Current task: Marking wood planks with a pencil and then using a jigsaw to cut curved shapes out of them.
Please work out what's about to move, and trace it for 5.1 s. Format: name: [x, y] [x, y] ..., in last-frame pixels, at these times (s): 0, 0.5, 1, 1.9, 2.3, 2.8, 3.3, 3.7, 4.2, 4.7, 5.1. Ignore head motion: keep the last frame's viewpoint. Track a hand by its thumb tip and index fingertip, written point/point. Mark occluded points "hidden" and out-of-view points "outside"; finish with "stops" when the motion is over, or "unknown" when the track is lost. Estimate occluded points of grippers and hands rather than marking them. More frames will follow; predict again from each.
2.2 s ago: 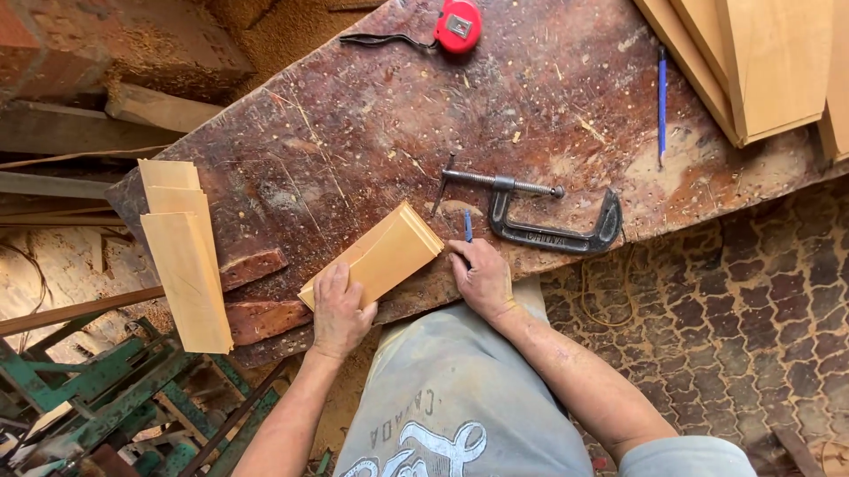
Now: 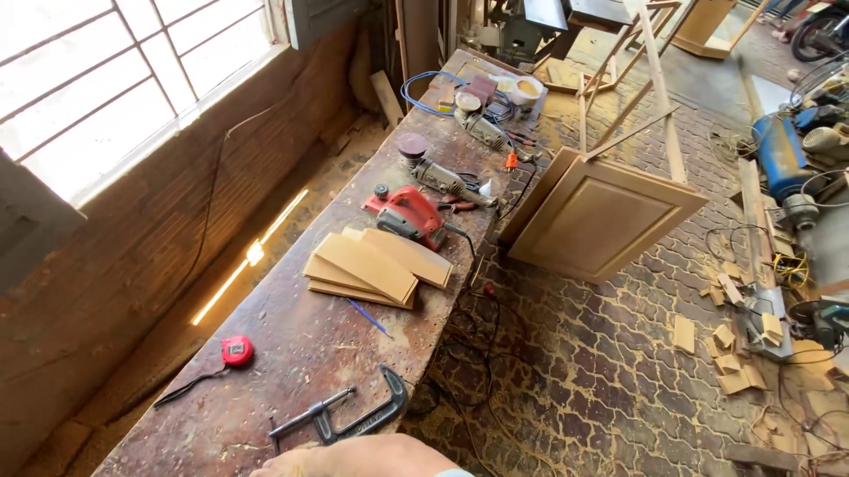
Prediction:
blue pencil: hidden hidden outside [245, 441] [314, 407] [301, 423] [267, 439] [255, 429] [251, 432] [275, 360] [259, 434]

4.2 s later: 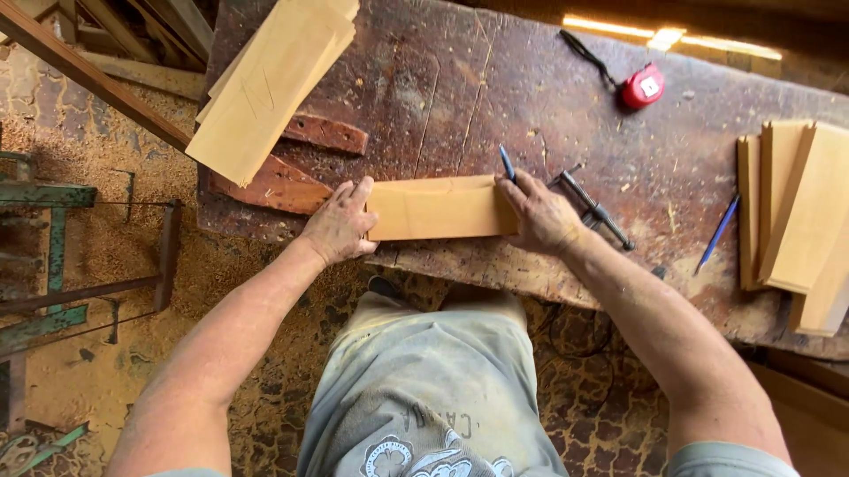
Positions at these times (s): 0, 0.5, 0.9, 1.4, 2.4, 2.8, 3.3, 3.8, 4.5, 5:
curved wooden template: [440, 215] [439, 192] [435, 199] [414, 204] [422, 204] [428, 200] [425, 207] [415, 206] [440, 196] [499, 215]
rectangular wooden plank: [438, 191] [426, 194] [439, 202] [429, 195] [433, 197] [437, 195] [435, 200] [409, 197] [445, 195] [459, 200]
blue pencil: [508, 166] [595, 175] [532, 200] [395, 191] [484, 163] [508, 152] [512, 151] [403, 173] [586, 156] [584, 258]
left hand: [372, 251]/[364, 222] [432, 243]/[403, 236] [447, 230]/[418, 234] [436, 233]/[416, 222] [448, 234]/[421, 231] [451, 234]/[423, 230] [449, 236]/[424, 235] [439, 233]/[417, 232] [430, 246]/[408, 233] [412, 258]/[399, 219]
right hand: [510, 239]/[501, 173] [574, 208]/[576, 157] [509, 193]/[503, 177] [378, 182]/[369, 173] [474, 158]/[461, 154] [498, 142]/[488, 140] [496, 146]/[489, 143] [380, 171]/[382, 170] [564, 159]/[559, 151] [565, 269]/[581, 249]

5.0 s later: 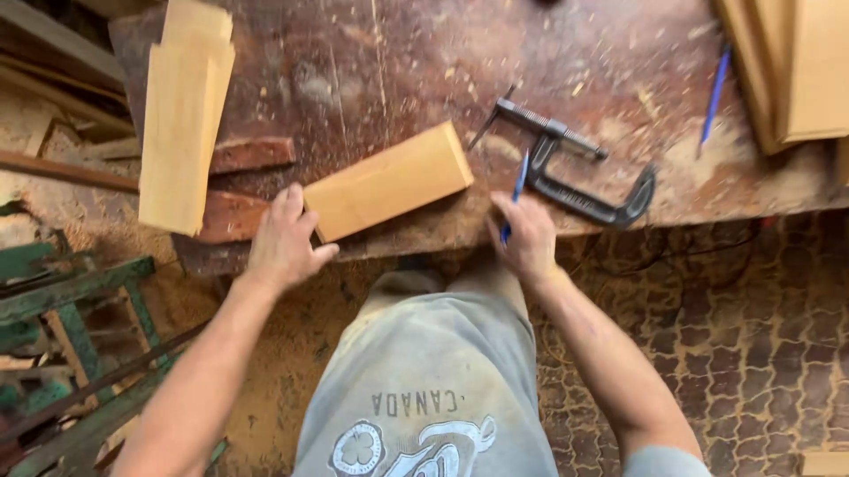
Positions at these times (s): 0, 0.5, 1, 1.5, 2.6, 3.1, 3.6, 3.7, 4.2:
curved wooden template: [390, 188] [392, 184] [374, 171] [403, 208] [591, 146] [603, 158] stops
rectangular wooden plank: [382, 167] [387, 149] [374, 152] [331, 173] stops
blue pencil: [515, 196] [489, 155] [509, 183] [467, 198] [552, 122] [650, 82] [640, 129] stops
left hand: [333, 251]/[308, 216] [331, 241]/[309, 212] [349, 232]/[325, 201] [392, 240]/[385, 239] [419, 381]/[425, 378] [424, 358]/[401, 345] [419, 353]/[399, 346] [408, 336]/[386, 324] outside
right hand: [488, 219]/[494, 195] [466, 184]/[470, 162] [480, 209]/[491, 180] [456, 244]/[444, 194] [522, 171]/[539, 122] [622, 126]/[671, 66] outside [828, 158]/outside [712, 294]/[772, 272]

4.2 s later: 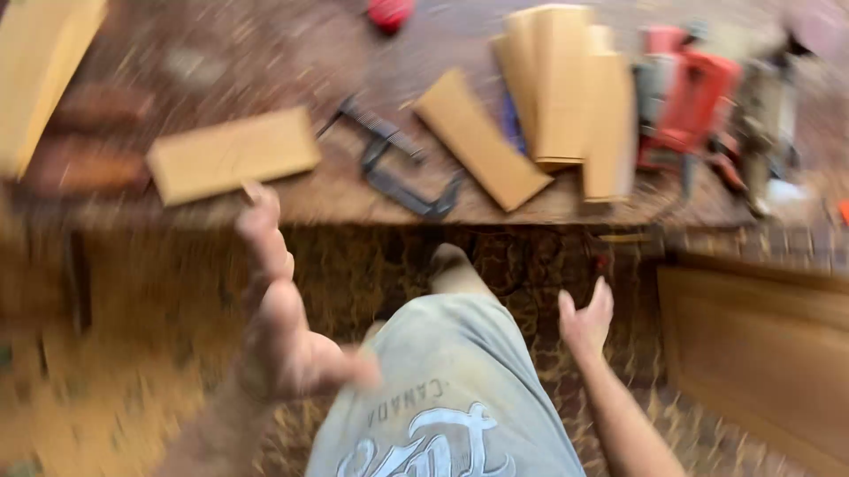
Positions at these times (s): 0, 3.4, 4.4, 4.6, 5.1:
rectangular wooden plank: [233, 155] [233, 155] [178, 205] [188, 194] [199, 174]
red jigsaw: hidden [205, 376] [181, 323] [191, 316] [204, 320]
left hand: [376, 384]/[280, 273] [205, 424]/[213, 409] [179, 360]/[170, 345] [185, 358]/[177, 335] [197, 363]/[184, 344]
right hand: [561, 299]/[602, 282] [221, 373]/[225, 357] [260, 201]/[263, 163] [263, 200]/[268, 162] [263, 202]/[277, 163]

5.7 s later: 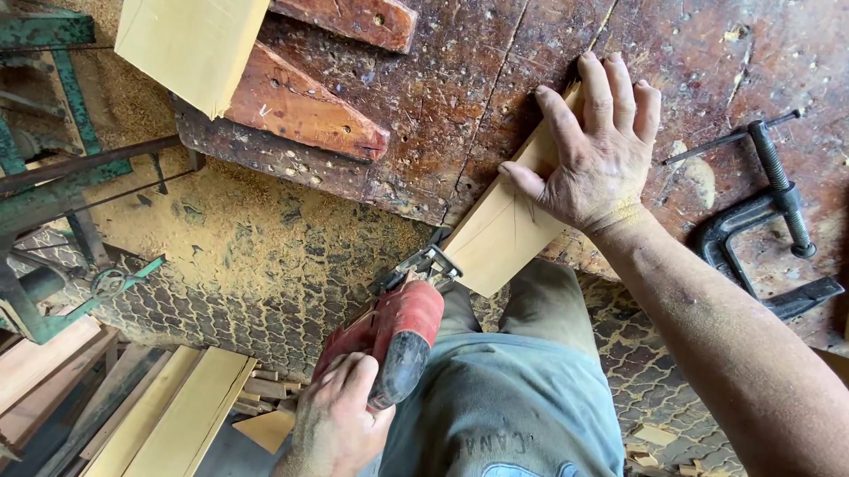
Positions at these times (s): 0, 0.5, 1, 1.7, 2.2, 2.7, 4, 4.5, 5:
rectangular wooden plank: [524, 201] [521, 198] [526, 196] [521, 191] [521, 190] [527, 188] [519, 187] [513, 188] [501, 246]
red jigsaw: [390, 331] [389, 331] [396, 332] [395, 331] [397, 329] [400, 328] [403, 329] [401, 323] [329, 387]
left hand: [386, 395]/[371, 374] [391, 395]/[375, 374] [397, 391]/[382, 371] [398, 388]/[380, 367] [400, 384]/[383, 365] [406, 383]/[386, 362] [409, 379]/[388, 365] [410, 382]/[389, 361] [329, 458]/[307, 446]
right hand: [505, 169]/[546, 97] [503, 168]/[545, 95] [505, 169]/[547, 100] [504, 164]/[546, 103] [503, 163]/[544, 104] [503, 164]/[544, 103] [497, 166]/[538, 100] [503, 161]/[540, 104] [514, 181]/[599, 97]

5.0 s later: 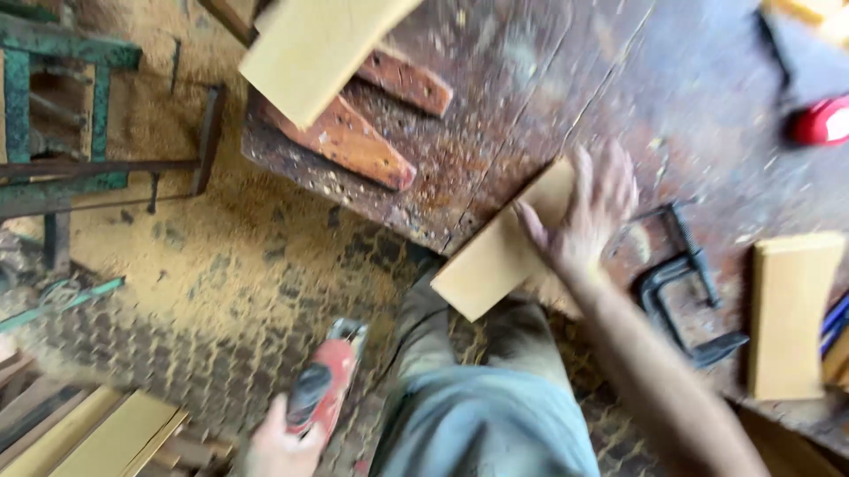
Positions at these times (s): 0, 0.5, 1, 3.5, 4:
rectangular wooden plank: [511, 241] [476, 218] [489, 228] stops
red jigsaw: [326, 384] [323, 392] [338, 341] [366, 330] [365, 327]
left hand: [318, 453]/[298, 439] [314, 467]/[299, 443] [323, 394]/[311, 377] [360, 382]/[345, 360] [355, 380]/[346, 352]
right hand: [520, 202]/[580, 150] [459, 262]/[454, 197] [497, 272]/[480, 197] [496, 267]/[474, 208] [497, 266]/[474, 207]

